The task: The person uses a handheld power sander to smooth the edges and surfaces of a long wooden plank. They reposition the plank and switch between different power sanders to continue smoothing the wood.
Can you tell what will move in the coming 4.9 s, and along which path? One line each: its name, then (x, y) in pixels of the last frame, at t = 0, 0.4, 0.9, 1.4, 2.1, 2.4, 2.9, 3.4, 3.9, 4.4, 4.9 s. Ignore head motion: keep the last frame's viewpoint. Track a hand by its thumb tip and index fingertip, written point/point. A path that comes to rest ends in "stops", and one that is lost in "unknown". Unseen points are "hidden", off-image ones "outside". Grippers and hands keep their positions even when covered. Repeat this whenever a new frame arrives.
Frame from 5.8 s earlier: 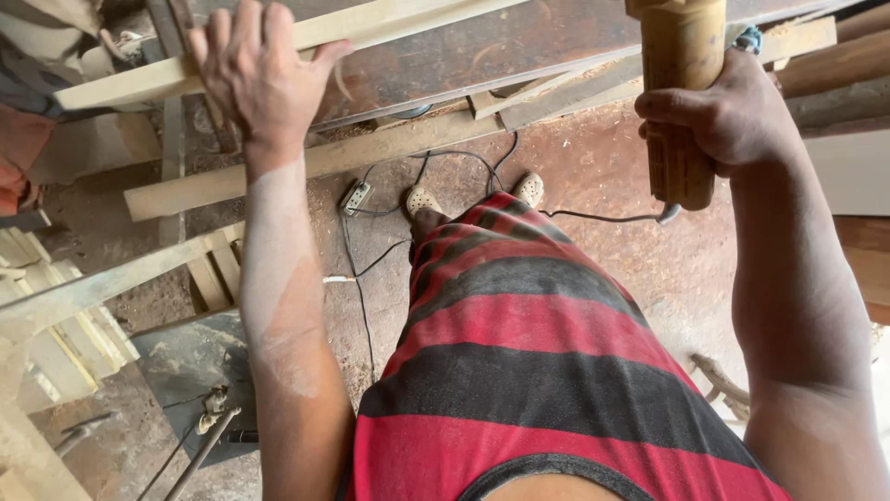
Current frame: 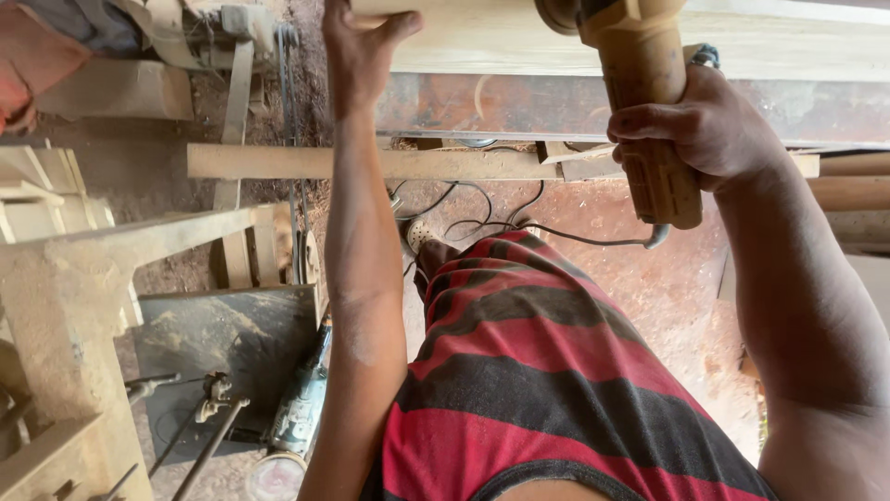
long pale wooden plank: (723, 39) (636, 13) outside outside outside outside outside outside outside outside outside
small yellow angle grinder sander: (644, 84) (781, 64) outside outside outside outside outside (686, 44) (849, 14) outside outside
left hand: (423, 14)/outside outside outside outside outside outside (555, 4)/outside outside outside outside outside
right hand: (619, 125)/(622, 112) (745, 89)/(741, 81) outside/(872, 62) outside outside outside (830, 63)/(829, 68) (681, 104)/(684, 84) (811, 54)/(801, 50) outside outside

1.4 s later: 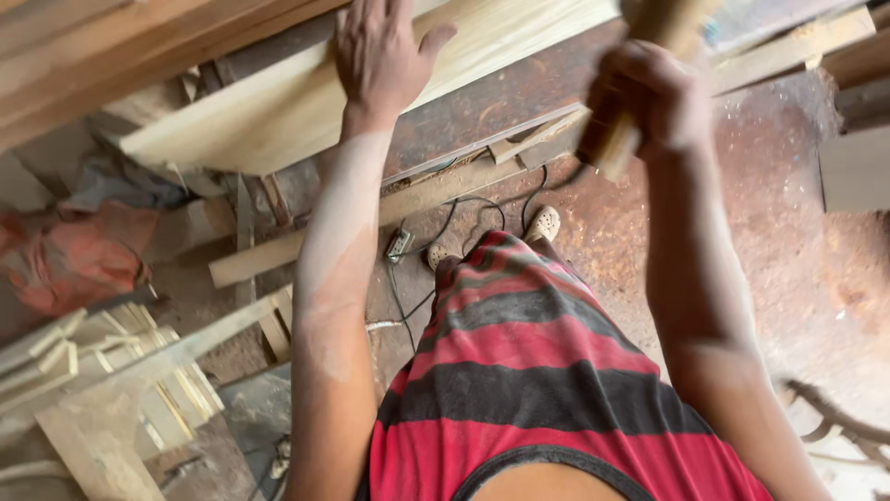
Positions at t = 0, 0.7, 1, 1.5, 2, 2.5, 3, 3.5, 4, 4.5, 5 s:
long pale wooden plank: (480, 35) outside outside (458, 65) (390, 82) (399, 40) (391, 3) (397, 11) outside (498, 5) (512, 71)
small yellow angle grinder sander: (647, 56) outside outside (662, 92) (482, 139) (640, 77) (864, 192) outside (881, 169) (801, 166) (778, 140)
left hand: (453, 23)/outside (459, 97)/(430, 25) (457, 98)/(431, 22) (389, 107)/(344, 102) (320, 126)/(269, 129) (250, 130)/(197, 119) (240, 62)/(208, 32) (247, 65)/(210, 41) (379, 3)/outside (292, 107)/(265, 86) (281, 136)/(259, 121)
right hand: (628, 48)/(618, 43) outside outside (624, 136)/(634, 135) (481, 205)/(498, 173) (611, 126)/(617, 112) (800, 232)/(793, 194) (856, 235)/(846, 193) (858, 198)/(852, 156) (807, 156)/(797, 153) (763, 98)/(751, 109)

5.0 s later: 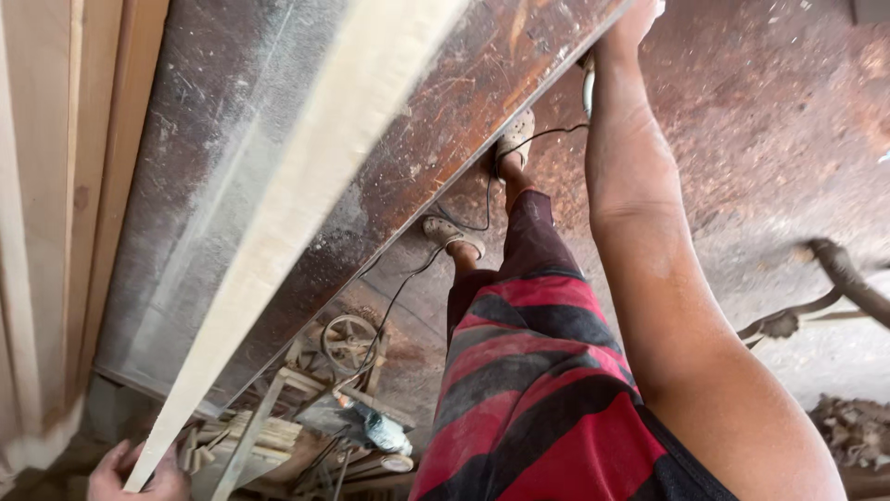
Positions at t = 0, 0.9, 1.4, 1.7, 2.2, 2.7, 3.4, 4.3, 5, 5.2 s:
long pale wooden plank: (327, 153) (365, 172) (229, 375) (237, 354) (225, 359) (235, 232) (205, 275) (297, 346) (198, 381) (198, 381)
small yellow angle grinder sander: (599, 122) (515, 96) stops
left hand: (153, 438)/(123, 454) (207, 417)/(182, 424) (225, 348)/(232, 343) (201, 355)/(217, 352) (203, 340)/(204, 345) unknown
right hand: outside (664, 23)/outside outside outside outside outside outside (543, 93)/(572, 71) (532, 233)/(534, 205) (516, 235)/(518, 208)

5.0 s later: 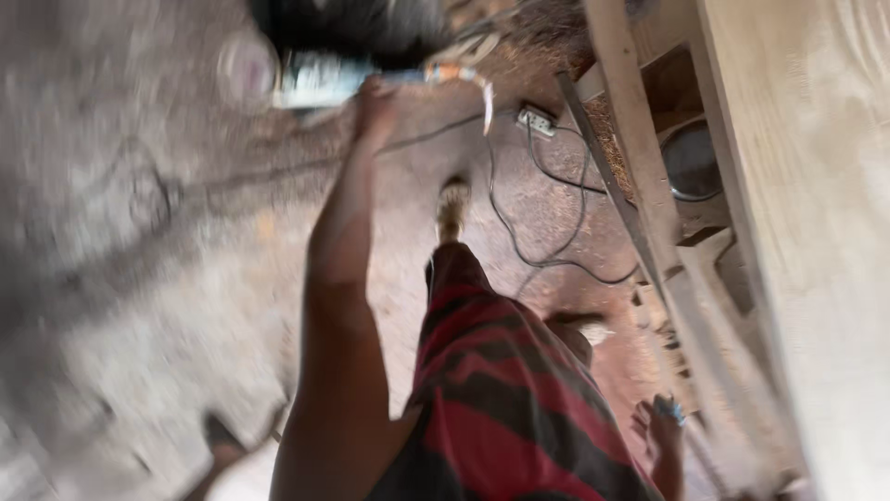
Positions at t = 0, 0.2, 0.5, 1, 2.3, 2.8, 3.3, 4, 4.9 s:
large teal disc sander with side handle: (320, 79) (320, 79) (320, 79) (353, 116) (562, 197) (747, 267) (695, 308) (775, 202) (795, 201)
left hand: (400, 83)/(393, 76) (345, 49)/(323, 34) (394, 43)/(377, 35) (380, 41)/(370, 44) (837, 182)/(829, 178) outside (770, 241)/(770, 227) (782, 121)/(784, 118) (814, 94)/(805, 98)
right hand: (612, 395)/(620, 394) (605, 375)/(613, 374) (624, 412)/(624, 419) (665, 414)/(669, 430) (691, 310)/(675, 295) (806, 359)/(810, 358) (713, 376)/(726, 375) (791, 286)/(796, 275) (829, 250)/(813, 259)

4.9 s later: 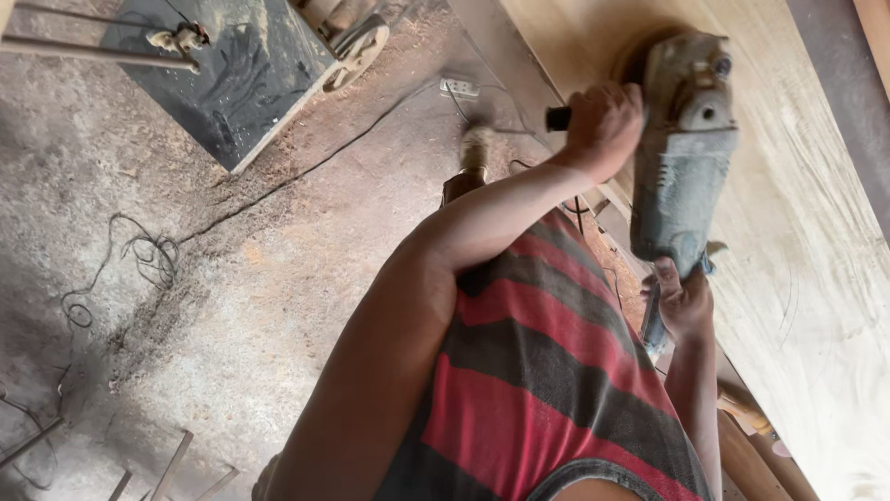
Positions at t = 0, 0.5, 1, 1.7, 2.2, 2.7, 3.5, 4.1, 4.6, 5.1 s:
large teal disc sander with side handle: (681, 181) (680, 144) (631, 26) (624, 16) (683, 42) (722, 121) (735, 253) (591, 40) (594, 0) (633, 13)
left hand: (626, 105)/(619, 110) (632, 58)/(626, 62) unknown
right hand: (666, 260)/(665, 263) (653, 224)/(648, 234) (625, 120)/(623, 144) (620, 96)/(620, 132) (657, 118)/(644, 150) (696, 189)/(678, 210) (695, 312)/(670, 321) (581, 134)/(579, 149) (578, 82)/(581, 107) (621, 83)/(622, 110)

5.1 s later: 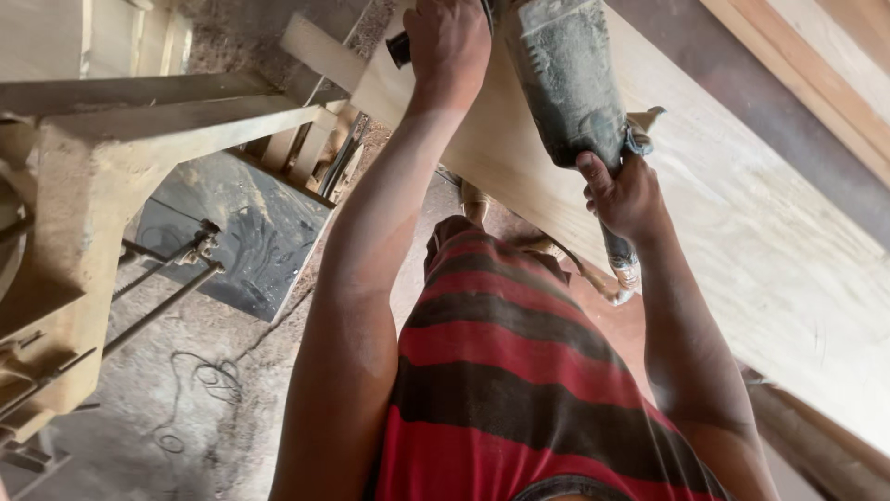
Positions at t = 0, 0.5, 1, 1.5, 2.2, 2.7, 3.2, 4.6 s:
large teal disc sander with side handle: (567, 77) (696, 190) (768, 278) (716, 260) (462, 77) (482, 81) (490, 88) (650, 243)
left hand: (475, 6)/(475, 9) (625, 115)/(624, 109) (727, 194)/(726, 186) (677, 184)/(674, 173) (388, 41)/(363, 15) (397, 11)/(380, 7) unknown
right hand: (584, 151)/(594, 155) (692, 261)/(682, 261) (755, 334)/(735, 351) (693, 329)/(669, 330) (503, 178)/(510, 177) (512, 162)/(510, 170) (523, 166)/(527, 176) (634, 315)/(609, 317)

